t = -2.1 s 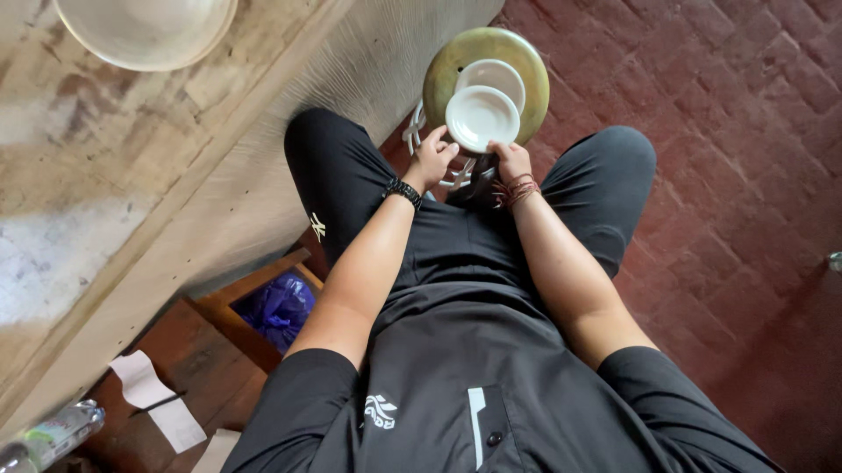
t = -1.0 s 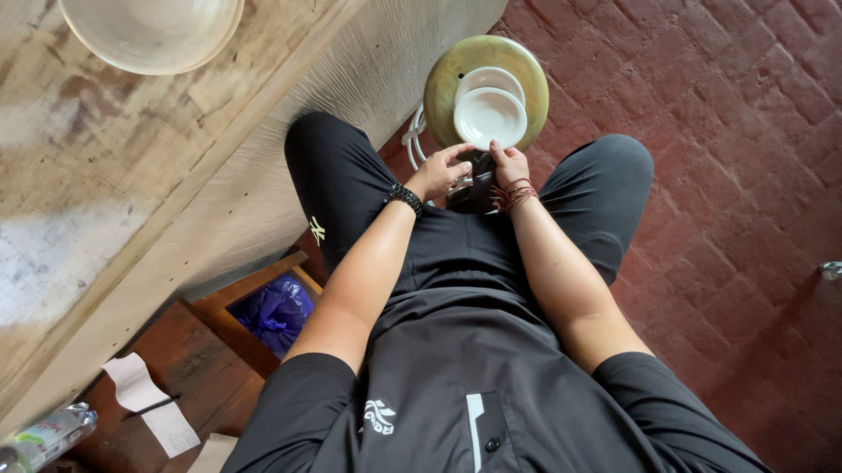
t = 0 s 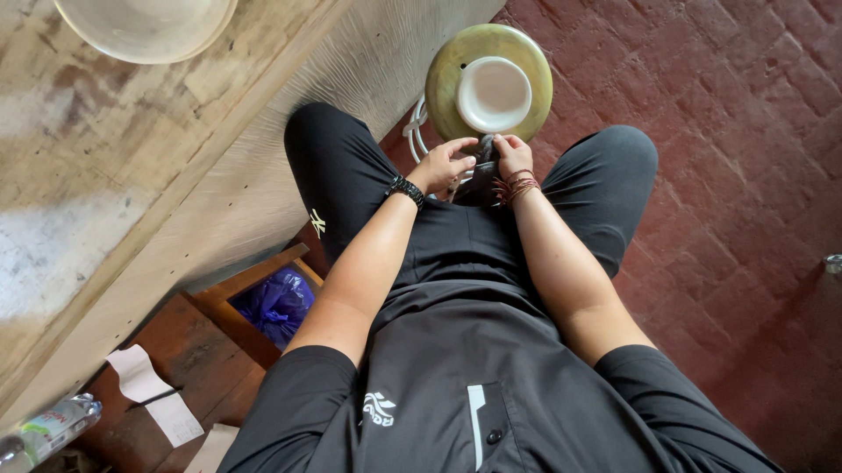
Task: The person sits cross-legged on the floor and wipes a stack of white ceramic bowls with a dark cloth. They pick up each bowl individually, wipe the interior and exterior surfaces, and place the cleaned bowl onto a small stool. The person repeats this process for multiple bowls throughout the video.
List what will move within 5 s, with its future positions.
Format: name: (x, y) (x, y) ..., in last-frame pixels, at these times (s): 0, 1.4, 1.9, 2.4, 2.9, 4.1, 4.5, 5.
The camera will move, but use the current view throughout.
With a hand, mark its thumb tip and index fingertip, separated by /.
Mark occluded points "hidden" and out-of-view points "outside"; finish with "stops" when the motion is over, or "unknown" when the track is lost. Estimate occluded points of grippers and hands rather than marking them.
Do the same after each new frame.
small white ceramic bowl: (145, 16) outside outside outside (484, 125) (457, 134) (466, 163) (470, 149)
dark grey cloth: (482, 172) (477, 175) (476, 176) (473, 176) (494, 172) (502, 171) (482, 175) (502, 159)
left hand: (473, 162)/(478, 142) (226, 13)/outside (192, 3)/outside (185, 13)/outside (467, 154)/(471, 146) (432, 126)/(428, 114) (473, 147)/(476, 131) (456, 141)/(463, 136)
right hand: (495, 133)/(492, 138) (474, 141)/(473, 141) (474, 144)/(473, 144) (472, 142)/(472, 144) (513, 127)/(506, 125) (518, 130)/(515, 135) (485, 142)/(490, 139) (458, 175)/(458, 168)

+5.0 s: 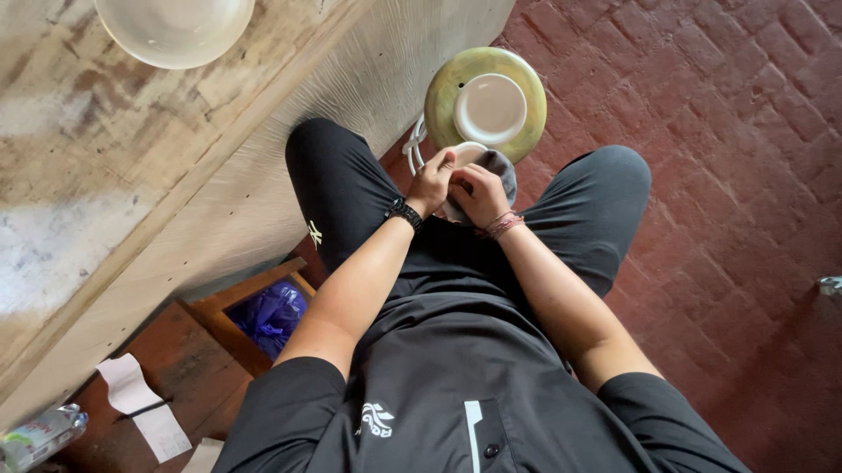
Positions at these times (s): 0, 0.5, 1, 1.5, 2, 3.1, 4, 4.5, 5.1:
small white ceramic bowl: (464, 164) (462, 185) (451, 165) (453, 166) (452, 151) (454, 159) (448, 151) hidden hidden
dark grey cloth: (495, 173) (476, 187) (461, 156) (463, 153) (480, 157) (513, 170) (483, 172) (476, 186) (478, 175)
left hand: (451, 155)/(457, 151) (463, 160)/(470, 151) (436, 143)/(444, 139) (439, 145)/(447, 143) (436, 140)/(442, 138) (441, 143)/(440, 134) (448, 147)/(447, 133) (452, 156)/(460, 150) (443, 144)/(458, 138)
right hand: (452, 188)/(452, 181) (482, 156)/(490, 157) (454, 178)/(455, 151) (464, 175)/(457, 152) (452, 187)/(438, 169) (543, 149)/(543, 119) (492, 173)/(503, 128) (512, 169)/(517, 126) (500, 155)/(526, 120)

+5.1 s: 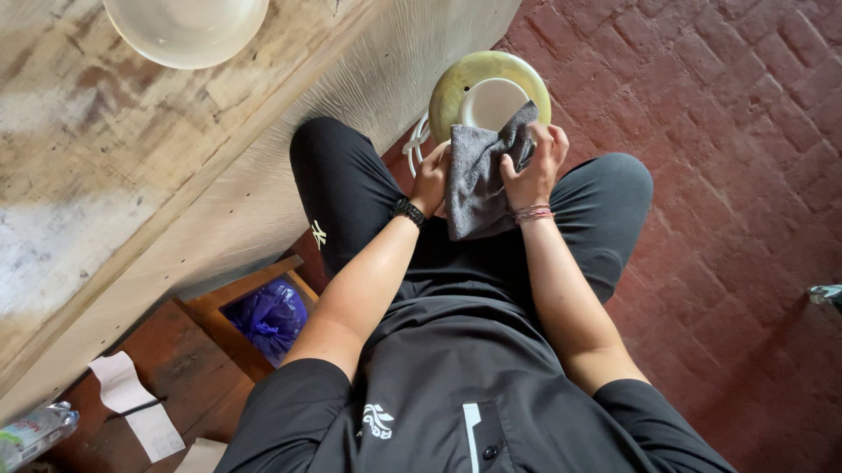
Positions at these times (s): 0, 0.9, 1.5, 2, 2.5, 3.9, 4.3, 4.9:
small white ceramic bowl: hidden (461, 162) (459, 152) (436, 137) (457, 145) (473, 154) (477, 172) (478, 190)
dark grey cloth: (484, 177) (477, 191) (484, 172) (509, 163) (499, 167) (504, 186) (518, 154) (491, 144)
left hand: (450, 146)/(465, 141) (467, 157)/(478, 151) (446, 150)/(463, 146) (400, 139)/(410, 128) (427, 139)/(433, 121) (438, 144)/(450, 130) (444, 145)/(459, 144) (455, 152)/(463, 149)
right hand: (507, 158)/(534, 124) (475, 173)/(502, 136) (494, 153)/(506, 148) (533, 144)/(543, 143) (502, 154)/(510, 142) (513, 155)/(510, 146) (528, 153)/(501, 147) (516, 166)/(487, 161)

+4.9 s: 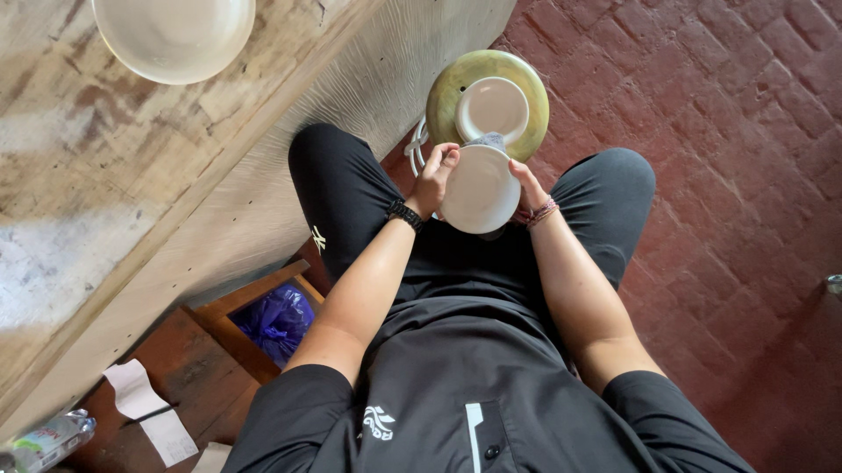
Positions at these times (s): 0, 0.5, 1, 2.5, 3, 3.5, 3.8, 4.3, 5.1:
small white ceramic bowl: (478, 188) (477, 188) (473, 190) (465, 176) (438, 151) (475, 174) (466, 175) (480, 155) (487, 145)
dark grey cloth: (489, 141) (499, 140) (494, 143) (487, 151) (487, 151) (510, 143) (473, 224) (475, 206) (474, 199)
left hand: (453, 151)/(461, 148) (454, 151)/(460, 148) (448, 148)/(453, 142) (445, 150)/(458, 155) (402, 141)/(412, 136) (435, 146)/(456, 151) (415, 142)/(440, 148) (460, 165)/(459, 156) (457, 163)/(446, 146)
right hand: (515, 163)/(485, 159) (505, 162)/(485, 156) (500, 166)/(479, 159) (488, 166)/(490, 140) (487, 171)/(484, 163) (514, 156)/(485, 151) (491, 168)/(478, 164) (512, 151)/(499, 156) (518, 148)/(503, 151)

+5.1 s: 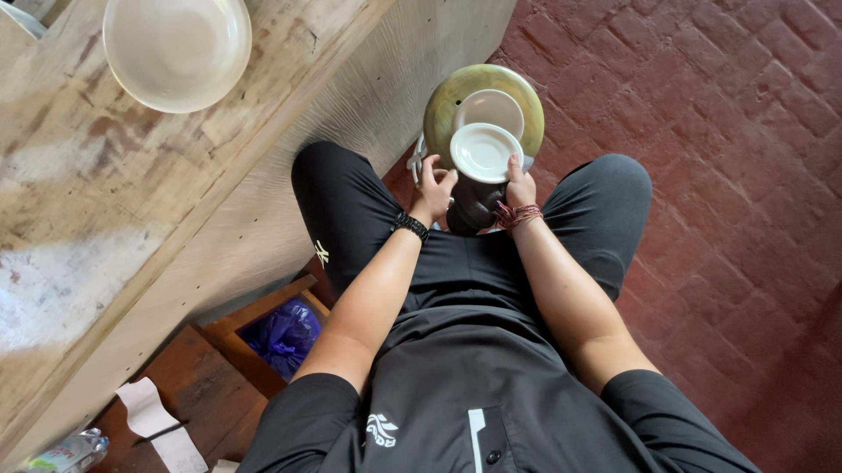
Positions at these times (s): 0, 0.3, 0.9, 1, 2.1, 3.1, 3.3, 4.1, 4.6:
left hand: (456, 171)/(445, 155) (445, 158)/(452, 154) (452, 162)/(453, 156) (458, 167)/(455, 156) (470, 181)/(470, 160) stops

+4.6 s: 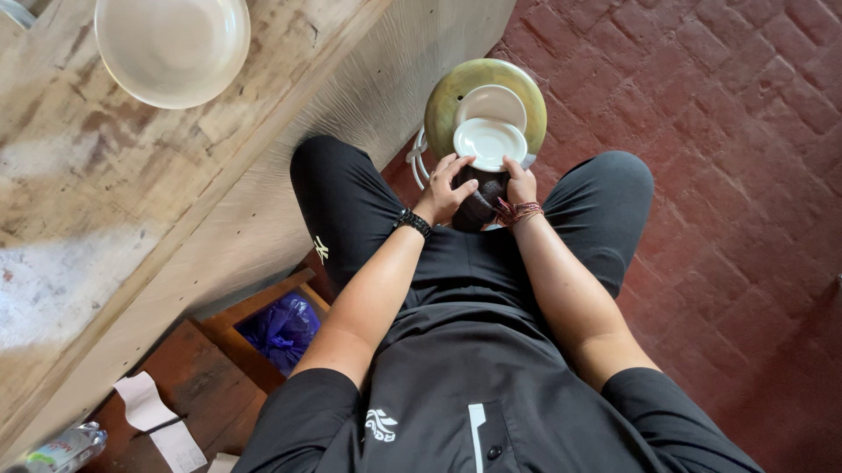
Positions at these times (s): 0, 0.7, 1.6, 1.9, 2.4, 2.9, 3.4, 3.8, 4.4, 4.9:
small white ceramic bowl: (489, 145) (492, 138) (489, 134) (490, 133) (487, 132) (486, 130) (485, 127) (487, 114) stops
left hand: (474, 184)/(472, 157) (473, 181)/(471, 155) (473, 180)/(469, 152) (473, 179)/(468, 151) (471, 175)/(465, 148) (470, 174)/(464, 148) (470, 176)/(464, 147) (470, 178)/(465, 150) (467, 170)/(464, 156) (463, 173)/(461, 171)
right hand: (509, 156)/(503, 154) (507, 156)/(502, 152) (505, 151)/(501, 149) (506, 151)/(502, 149) (502, 156)/(499, 153) (500, 160)/(498, 155) (498, 160)/(496, 155) (497, 161)/(496, 156) (497, 158)/(493, 156) (488, 162)/(482, 164)

